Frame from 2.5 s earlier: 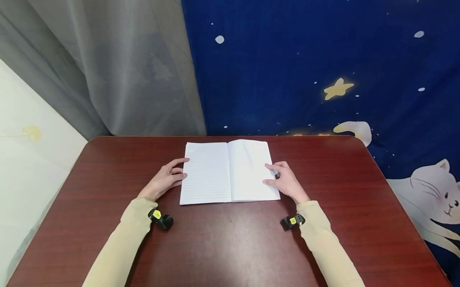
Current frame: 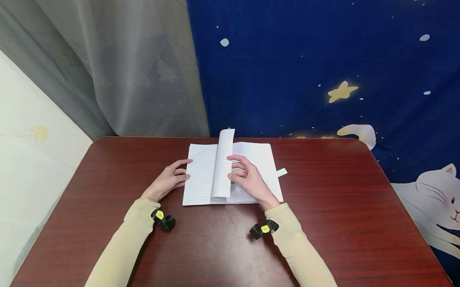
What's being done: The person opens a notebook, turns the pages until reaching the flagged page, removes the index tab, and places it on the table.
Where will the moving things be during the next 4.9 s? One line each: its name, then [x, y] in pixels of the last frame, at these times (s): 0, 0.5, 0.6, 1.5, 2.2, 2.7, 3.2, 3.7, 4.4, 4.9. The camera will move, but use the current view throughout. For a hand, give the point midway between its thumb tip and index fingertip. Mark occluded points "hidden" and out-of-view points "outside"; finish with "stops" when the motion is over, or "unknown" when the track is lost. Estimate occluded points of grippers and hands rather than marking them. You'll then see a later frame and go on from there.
white lined notebook page: [224, 164] [213, 169] [210, 170] [205, 173] stops
right hand: [222, 167] [205, 173] [202, 175] [194, 176] [196, 175] [199, 177] [212, 179] [231, 171] [250, 170] [263, 170]

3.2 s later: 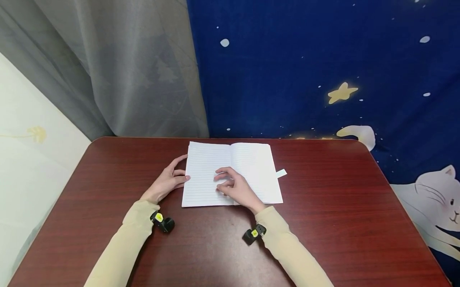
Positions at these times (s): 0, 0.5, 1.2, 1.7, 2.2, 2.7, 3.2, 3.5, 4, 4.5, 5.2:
white lined notebook page: [255, 173] [255, 173] [255, 173] [255, 173] [255, 174] [254, 173] [253, 173] [253, 169] [250, 166] [239, 163] [218, 168]
right hand: [211, 180] [231, 172] [250, 171] [263, 171] [263, 172] [260, 174] [262, 169] [265, 162] [259, 159] [243, 156] [218, 163]

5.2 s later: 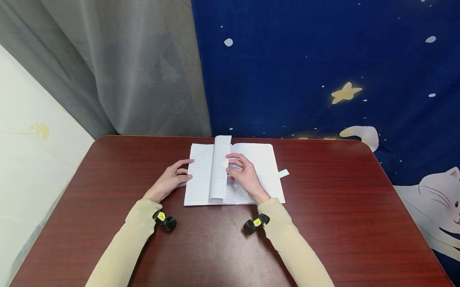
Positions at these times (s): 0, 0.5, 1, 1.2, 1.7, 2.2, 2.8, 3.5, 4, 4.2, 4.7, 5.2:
white lined notebook page: [220, 167] [213, 171] stops
right hand: [221, 163] [210, 165] [208, 172] [209, 172] [210, 173] [225, 167] [248, 167] [265, 168] [267, 171] [266, 172] [265, 172] [267, 165]

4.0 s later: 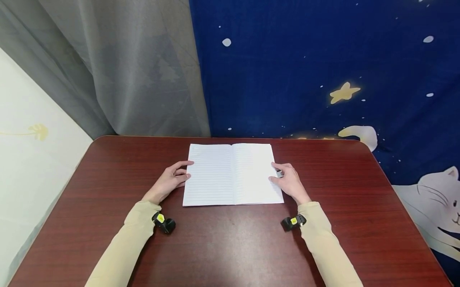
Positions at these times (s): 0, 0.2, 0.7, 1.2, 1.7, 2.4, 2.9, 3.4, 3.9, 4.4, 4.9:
white lined notebook page: [257, 173] [256, 173] [255, 172] [256, 171] [255, 169] [249, 166] [238, 166] [226, 169] [215, 172] [208, 172] [210, 174]
right hand: [266, 172] [265, 172] [264, 172] [265, 165] [266, 162] [257, 162] [242, 163] [229, 166] [212, 168] [206, 164] [195, 169]

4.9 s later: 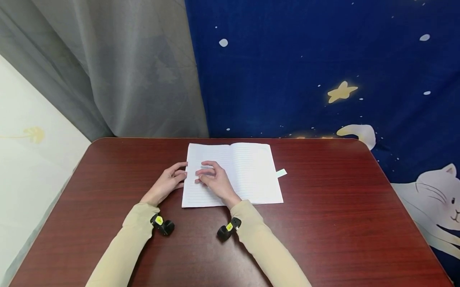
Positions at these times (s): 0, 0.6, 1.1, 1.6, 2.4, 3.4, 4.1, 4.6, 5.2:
right hand: [194, 170] [193, 175] [202, 176] [220, 173] [241, 167] [264, 170] [262, 173] [258, 177] [255, 184]

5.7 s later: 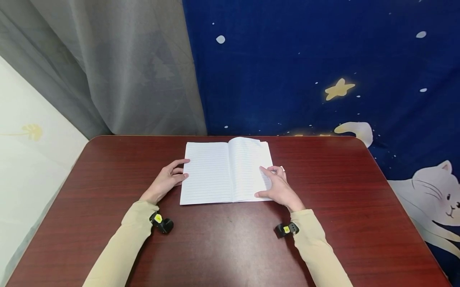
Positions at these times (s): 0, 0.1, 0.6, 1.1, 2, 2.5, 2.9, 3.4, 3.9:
white lined notebook page: [249, 169] [249, 169] [248, 168] [246, 169] [249, 169] [250, 167] [247, 165] [241, 163] [229, 164]
right hand: [253, 181] [252, 181] [253, 179] [252, 178] [260, 169] [260, 165] [256, 163] [247, 162] [232, 163]

